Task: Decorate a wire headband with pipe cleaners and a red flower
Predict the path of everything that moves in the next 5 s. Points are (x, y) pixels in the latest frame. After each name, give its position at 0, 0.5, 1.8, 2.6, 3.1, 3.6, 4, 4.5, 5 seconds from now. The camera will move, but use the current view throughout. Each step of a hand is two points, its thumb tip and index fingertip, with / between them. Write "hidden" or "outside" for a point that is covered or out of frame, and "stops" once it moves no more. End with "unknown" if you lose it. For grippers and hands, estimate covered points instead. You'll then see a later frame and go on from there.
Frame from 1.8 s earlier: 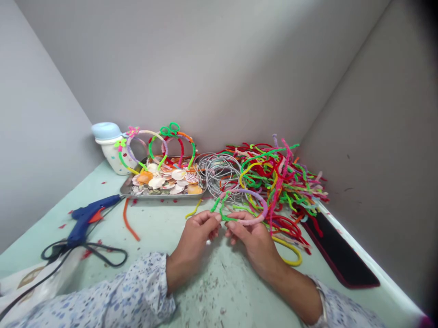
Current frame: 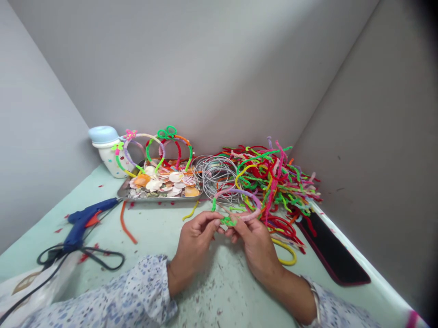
green pipe cleaner: (228, 220) (224, 226) (229, 232) (227, 230) (227, 227) (228, 224) (226, 220) (224, 218) (223, 216)
left hand: (222, 221)/(224, 219) (216, 215)/(222, 224) (222, 219)/(219, 230) (221, 227)/(219, 232) (221, 229)/(220, 233) (223, 227)/(222, 228) (226, 223)/(225, 231) (222, 216)/(225, 229) (221, 218)/(222, 229)

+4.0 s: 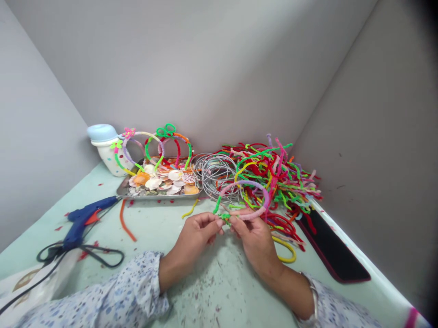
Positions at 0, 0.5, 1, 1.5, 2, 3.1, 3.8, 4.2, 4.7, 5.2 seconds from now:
pink and purple wrapped headband: (242, 200) (240, 199) (238, 201) (238, 201) (236, 202) (233, 203) (237, 200) stops
green pipe cleaner: (225, 218) (223, 216) (221, 213) (222, 212) (222, 212) (232, 228) (226, 227) stops
left hand: (225, 221)/(224, 228) (220, 213)/(224, 226) (219, 215)/(220, 227) (221, 219)/(222, 217) (221, 220)/(221, 218) (219, 230)/(230, 228) (221, 215)/(221, 231) (222, 217)/(222, 231) (221, 221)/(223, 229) (221, 223)/(222, 228)

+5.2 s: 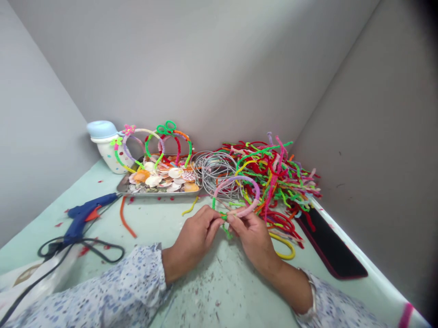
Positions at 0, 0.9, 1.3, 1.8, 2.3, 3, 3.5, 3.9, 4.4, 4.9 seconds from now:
pink and purple wrapped headband: (236, 197) (234, 199) (234, 198) (236, 200) (236, 200) (246, 195) (243, 195) (242, 195) (240, 195) (238, 197)
green pipe cleaner: (226, 225) (225, 220) (224, 219) (226, 220) (226, 220) (228, 212) (225, 213) stops
left hand: (221, 220)/(222, 225) (222, 226)/(219, 228) (221, 227)/(220, 229) (221, 229)/(219, 231) (222, 231)/(219, 232) (224, 219)/(225, 224) (222, 214)/(218, 227) stops

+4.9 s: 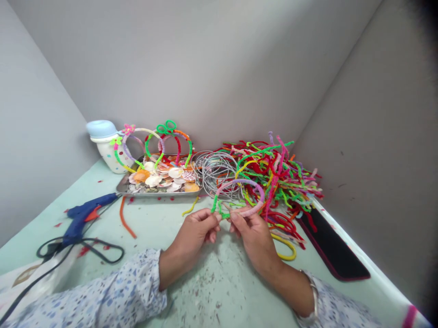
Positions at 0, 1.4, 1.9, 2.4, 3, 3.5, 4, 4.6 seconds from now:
green pipe cleaner: (224, 214) (228, 217) (229, 220) (227, 219) (227, 227) (228, 226) (228, 222) (228, 219)
left hand: (222, 217)/(219, 227) (220, 224)/(227, 223) (219, 234)/(227, 231) (221, 214)/(220, 232) (225, 219)/(225, 229) (224, 227)/(225, 228) (224, 228)/(224, 229) (223, 228)/(222, 226)

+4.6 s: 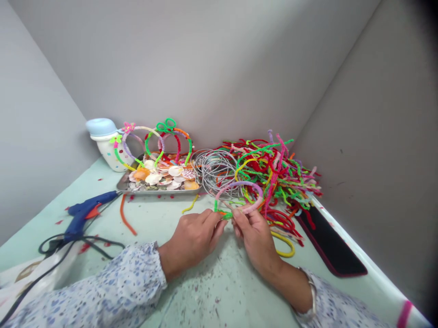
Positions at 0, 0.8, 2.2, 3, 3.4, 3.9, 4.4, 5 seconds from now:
left hand: (223, 225)/(221, 223) (226, 217)/(222, 227) (225, 216)/(223, 218) (219, 221)/(225, 218) (219, 226)/(229, 220) (217, 213)/(224, 207) (224, 212)/(227, 220) (225, 218)/(226, 217)

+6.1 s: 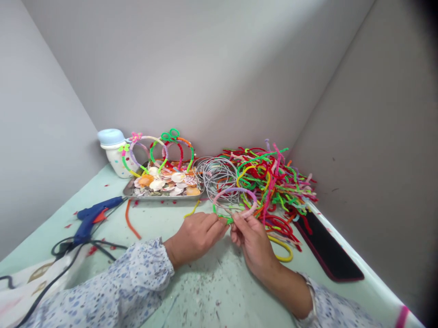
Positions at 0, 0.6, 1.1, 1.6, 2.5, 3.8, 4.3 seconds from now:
pink and purple wrapped headband: (235, 204) (234, 204) (235, 202) (241, 197) (234, 202) stops
left hand: (224, 229)/(225, 224) (223, 227)/(223, 225) (221, 222)/(221, 220) (224, 217)/(226, 220) (221, 223)/(229, 218) (223, 217)/(223, 224) (222, 216)/(223, 222)
right hand: (236, 213)/(234, 227) (234, 213)/(233, 226) (236, 212)/(233, 223) (234, 212)/(232, 218) (233, 212)/(229, 223) (228, 218)/(227, 223) (229, 215)/(228, 223)

